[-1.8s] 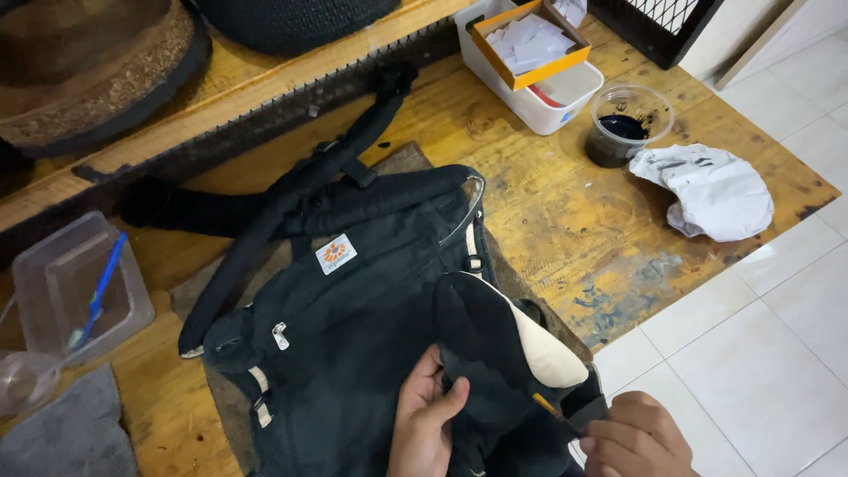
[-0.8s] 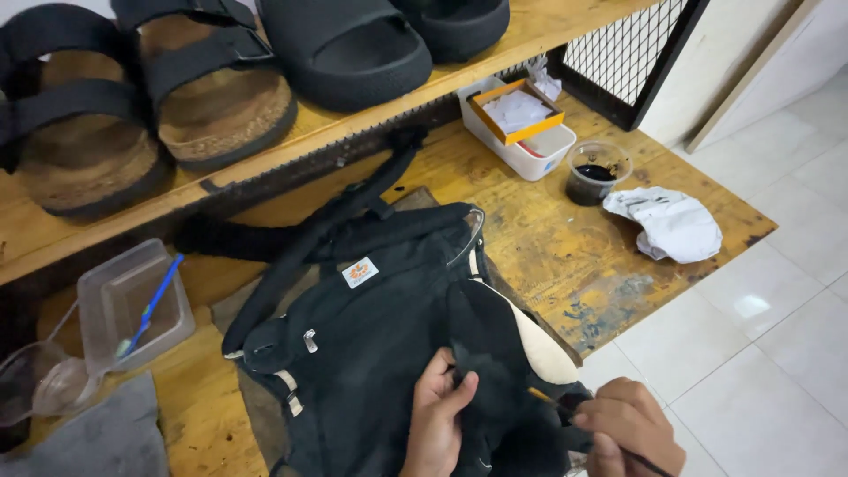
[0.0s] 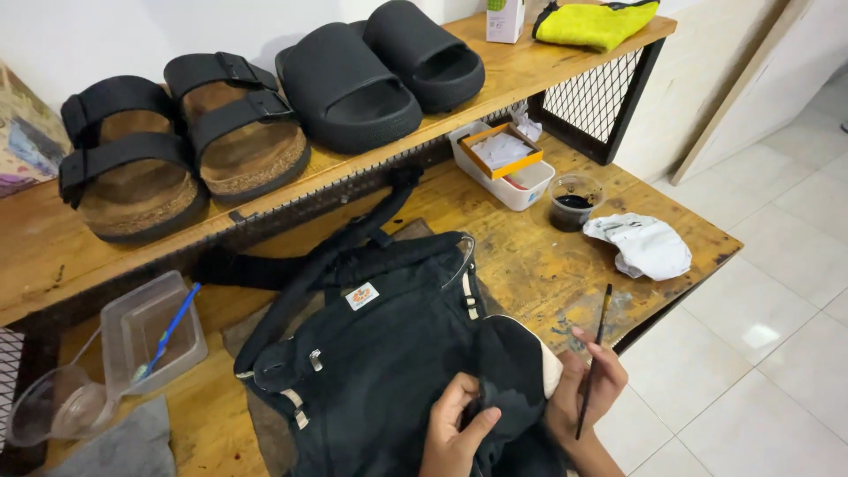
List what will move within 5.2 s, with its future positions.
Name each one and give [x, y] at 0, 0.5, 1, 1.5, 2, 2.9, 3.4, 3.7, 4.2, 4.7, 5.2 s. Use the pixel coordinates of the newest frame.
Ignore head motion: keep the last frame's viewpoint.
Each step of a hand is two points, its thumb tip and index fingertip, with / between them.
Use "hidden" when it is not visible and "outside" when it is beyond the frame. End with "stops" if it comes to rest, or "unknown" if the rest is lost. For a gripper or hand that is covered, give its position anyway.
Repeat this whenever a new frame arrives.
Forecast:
thin black paintbrush: [594, 362] [610, 360] [614, 353] [606, 354] [618, 369] [623, 369] [615, 343] [616, 342] [622, 344] [641, 345] [649, 349]
black baby carrier with cream lining: [395, 360] [396, 358] [397, 354] [397, 360] [395, 357] [398, 329] [399, 330] [397, 324] [392, 327] [400, 326] [402, 324]
left hand: [499, 407]/[490, 402] [490, 409]/[497, 391] [507, 399]/[511, 402] [473, 382]/[481, 398] [475, 385]/[475, 404] [511, 395]/[517, 398] [534, 365]/[530, 373] [525, 345]/[516, 361] [515, 348]/[526, 369] [544, 352]/[502, 368] [529, 342]/[514, 353]
right hand: [577, 357]/[593, 350] [593, 354]/[613, 349] [598, 347]/[616, 340] [590, 349]/[603, 342] [601, 362]/[614, 352] [590, 358]/[623, 361] [592, 337]/[610, 330] [592, 336]/[614, 330] [594, 339]/[621, 331] [615, 342]/[637, 332] [615, 349]/[648, 340]

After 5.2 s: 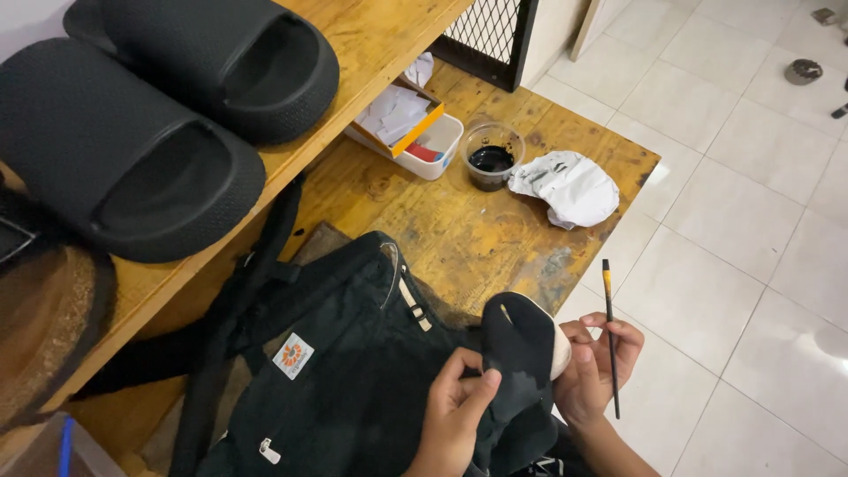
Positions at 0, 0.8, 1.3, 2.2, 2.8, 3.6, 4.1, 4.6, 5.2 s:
thin black paintbrush: [612, 339] [586, 322] [592, 321] [660, 290] [688, 362] [673, 389] [609, 403] [630, 442] [675, 408]
black baby carrier with cream lining: [355, 397] [348, 392] [347, 392] [346, 386] [360, 377] [352, 375] [351, 375] [348, 379] [354, 382]
left hand: [496, 371]/[484, 382] [501, 382]/[469, 408] [486, 375]/[490, 379] [511, 370]/[499, 384] [534, 366]/[533, 360] [521, 362]/[495, 389] [527, 364]/[510, 380] [527, 363]/[511, 382] [528, 360]/[504, 377]
right hand: [580, 347]/[608, 328] [548, 339]/[579, 314] [551, 339]/[586, 313] [625, 304]/[659, 285] [659, 362]/[677, 368] [656, 391]/[674, 392] [589, 377]/[601, 419] [568, 414]/[553, 412] [617, 397]/[611, 403]

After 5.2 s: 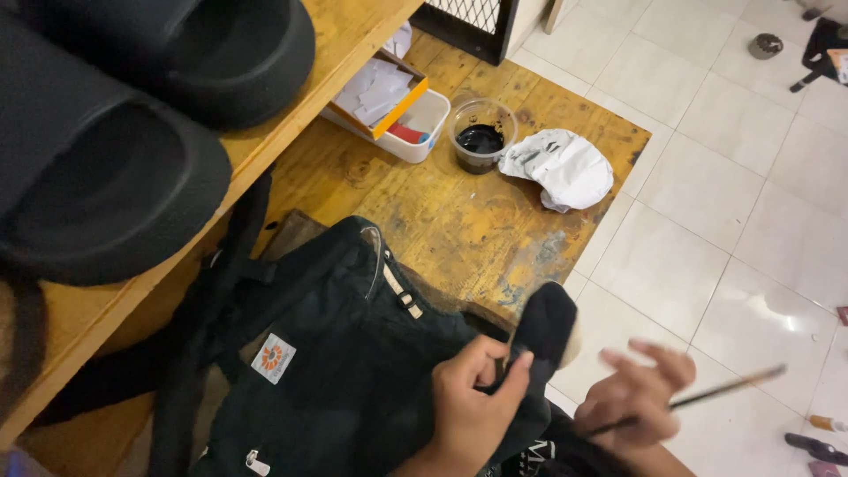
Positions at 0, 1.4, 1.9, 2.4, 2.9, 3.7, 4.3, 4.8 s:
thin black paintbrush: [686, 401] [592, 344] [553, 337] [584, 133] [543, 109] [521, 111] [552, 120] [581, 159]
black baby carrier with cream lining: [342, 395] [358, 414] [343, 408] [345, 405] [349, 400] [348, 402] [335, 398] [349, 415]
left hand: [529, 357]/[504, 377] [505, 432]/[464, 390] [462, 417]/[447, 409] [454, 411]/[450, 417] [461, 416]/[456, 412] [462, 422]/[455, 417] [506, 444]/[521, 423] outside/[551, 460]
right hand: [625, 392]/[618, 398] [553, 357]/[561, 343] [527, 342]/[520, 327] [588, 111]/[552, 131] [512, 110]/[520, 111] [492, 117]/[500, 120] [526, 110]/[531, 123] [553, 145]/[560, 156]

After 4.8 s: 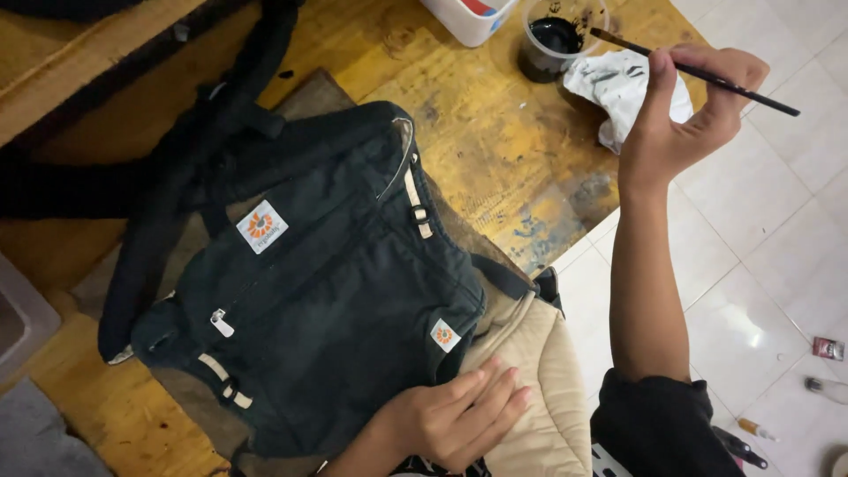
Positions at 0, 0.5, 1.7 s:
thin black paintbrush: [694, 73] [672, 13] [662, 11]
left hand: [515, 412]/[528, 393] [511, 402]/[522, 392] [525, 392]/[522, 396]
right hand: [666, 44]/[668, 62] outside/[647, 6] outside/[637, 6]

